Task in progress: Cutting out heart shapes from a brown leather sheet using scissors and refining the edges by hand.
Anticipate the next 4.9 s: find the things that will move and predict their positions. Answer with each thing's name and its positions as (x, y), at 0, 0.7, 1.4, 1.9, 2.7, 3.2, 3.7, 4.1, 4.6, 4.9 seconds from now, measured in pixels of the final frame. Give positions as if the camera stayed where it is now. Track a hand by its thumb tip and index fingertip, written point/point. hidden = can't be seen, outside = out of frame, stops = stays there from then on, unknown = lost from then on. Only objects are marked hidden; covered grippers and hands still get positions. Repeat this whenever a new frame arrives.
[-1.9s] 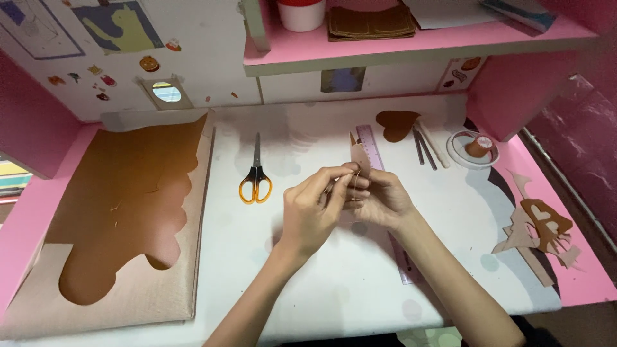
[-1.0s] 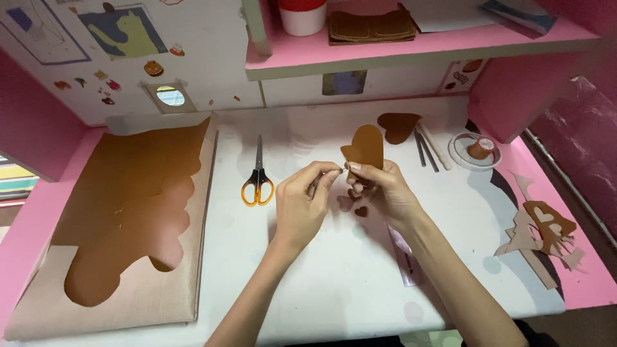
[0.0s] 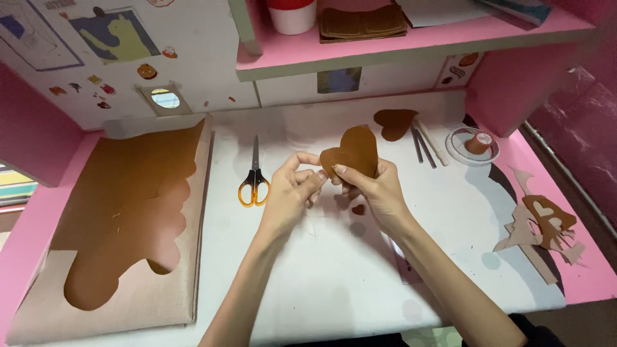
brown leather heart: (354, 157) (354, 158) (354, 159) (349, 162) (347, 161) (346, 161) (383, 138) (413, 129) (355, 157) (350, 160)
sewing needle with thread: hidden hidden hidden hidden hidden hidden (274, 145) (309, 170) (331, 168) (323, 171)
left hand: (325, 175)/(324, 165) (299, 156)/(311, 155) (329, 169)/(330, 167) (333, 170)/(331, 174) (323, 171)/(325, 179) (320, 166)/(320, 174) (278, 152)/(281, 156) (308, 171)/(311, 172) (326, 170)/(334, 170) (320, 172)/(327, 172)
right hand: (331, 168)/(336, 171) (332, 164)/(338, 172) (330, 166)/(337, 171) (331, 179)/(338, 183) (330, 178)/(336, 181) (326, 179)/(333, 184) (365, 143)/(372, 144) (397, 126)/(397, 127) (339, 165)/(336, 167) (335, 165)/(330, 170)

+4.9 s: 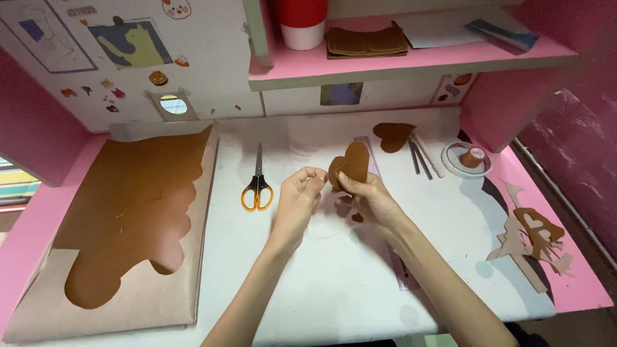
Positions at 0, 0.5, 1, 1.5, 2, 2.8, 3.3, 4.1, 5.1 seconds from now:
brown leather heart: (351, 168) (345, 172) (352, 168) (351, 171) (347, 171) (359, 165) (382, 158) (382, 155) (368, 164)
sewing needle with thread: (326, 177) (312, 174) (332, 178) (328, 186) (324, 192) (341, 176) hidden hidden (326, 174)
left hand: (323, 178)/(330, 179) (313, 176)/(318, 181) (330, 179)/(328, 184) (345, 188)/(336, 184) (337, 194)/(330, 191) (337, 197)/(346, 203) (368, 240)/(366, 251) (366, 239)/(370, 244) (319, 183)/(336, 179)
right hand: (337, 173)/(332, 177) (334, 177)/(328, 176) (336, 172)/(337, 173) (341, 170)/(335, 179) (333, 169)/(330, 177) (344, 169)/(348, 173) (368, 156)/(373, 162) (367, 155)/(373, 161) (348, 165)/(355, 165)

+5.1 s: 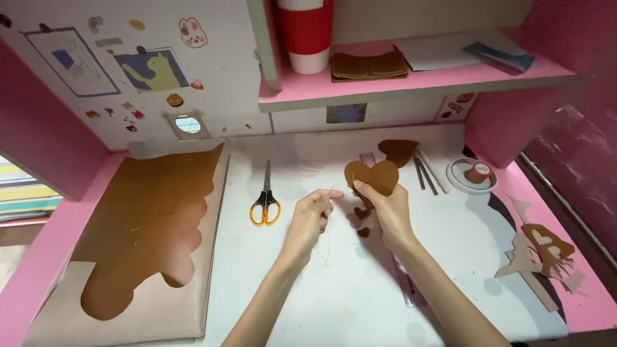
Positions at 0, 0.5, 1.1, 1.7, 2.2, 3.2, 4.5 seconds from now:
brown leather heart: (372, 180) (361, 184) (360, 184) (359, 186) (357, 189) (346, 199) (352, 193)
left hand: (325, 199)/(341, 195) (334, 201)/(338, 201) (330, 203)/(335, 202) (329, 202)/(335, 202) (330, 204)/(335, 204) (327, 204)/(331, 205) (328, 199)/(333, 193)
right hand: (353, 181)/(359, 181) (343, 191)/(350, 192) (338, 190)/(346, 193) (337, 191)/(344, 193) (335, 195)/(343, 195) (346, 209)/(334, 196) (332, 195)/(339, 201)

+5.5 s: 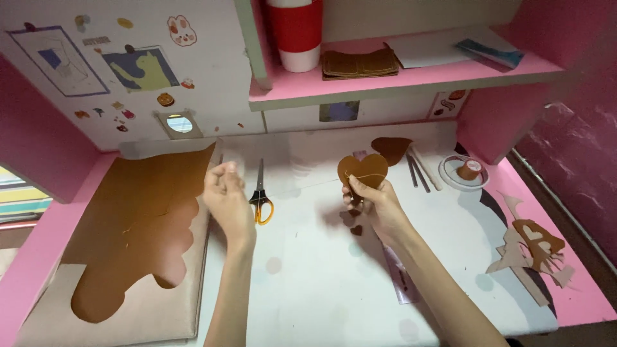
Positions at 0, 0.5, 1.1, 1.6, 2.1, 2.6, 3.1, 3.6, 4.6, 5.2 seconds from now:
brown leather heart: (363, 173) (382, 166) (364, 172) (351, 181) (350, 185) (350, 186) (350, 186) (349, 187) (357, 183) (356, 182)
left hand: (231, 166)/(234, 166) (168, 176)/(173, 177) (281, 176)/(287, 170) (331, 196)/(334, 194) (336, 201)/(336, 203) (335, 199)/(336, 202) (335, 199)/(336, 201) (335, 200)/(336, 202) (328, 195)/(334, 194) (328, 193)/(336, 189)
right hand: (349, 178)/(345, 179) (367, 166)/(363, 170) (354, 172)/(352, 178) (352, 183)/(343, 186) (352, 193)/(338, 192) (351, 192)/(342, 190) (352, 192)/(345, 191) (350, 189)/(335, 189) (340, 189)/(344, 189) (341, 185)/(344, 186)

